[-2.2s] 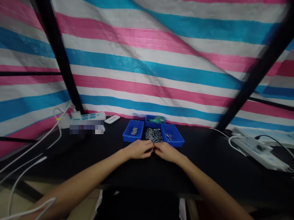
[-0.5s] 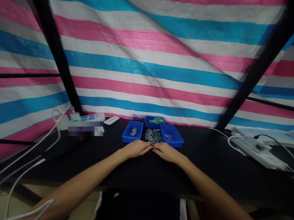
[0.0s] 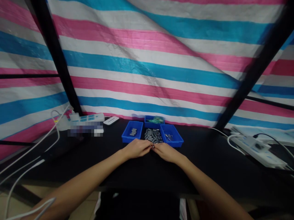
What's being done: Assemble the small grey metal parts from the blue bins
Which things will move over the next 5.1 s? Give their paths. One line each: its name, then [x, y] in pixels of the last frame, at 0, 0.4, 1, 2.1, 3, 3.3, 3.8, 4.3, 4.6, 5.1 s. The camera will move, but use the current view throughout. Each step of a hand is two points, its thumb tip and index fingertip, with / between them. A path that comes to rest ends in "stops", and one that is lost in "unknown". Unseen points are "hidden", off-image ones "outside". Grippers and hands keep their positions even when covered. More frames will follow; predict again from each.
left hand: [151, 148]/[153, 147] [151, 150]/[155, 149] [151, 152]/[149, 151] stops

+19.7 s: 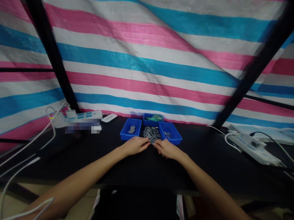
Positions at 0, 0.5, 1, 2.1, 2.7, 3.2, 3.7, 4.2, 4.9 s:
right hand: [155, 145]/[156, 151] [154, 145]/[153, 144] [154, 149]/[154, 152] [153, 148]/[152, 152] [153, 146]/[155, 151] [154, 146]/[154, 146] [156, 148]/[152, 146] [156, 150]/[153, 150] [154, 144]/[152, 131]

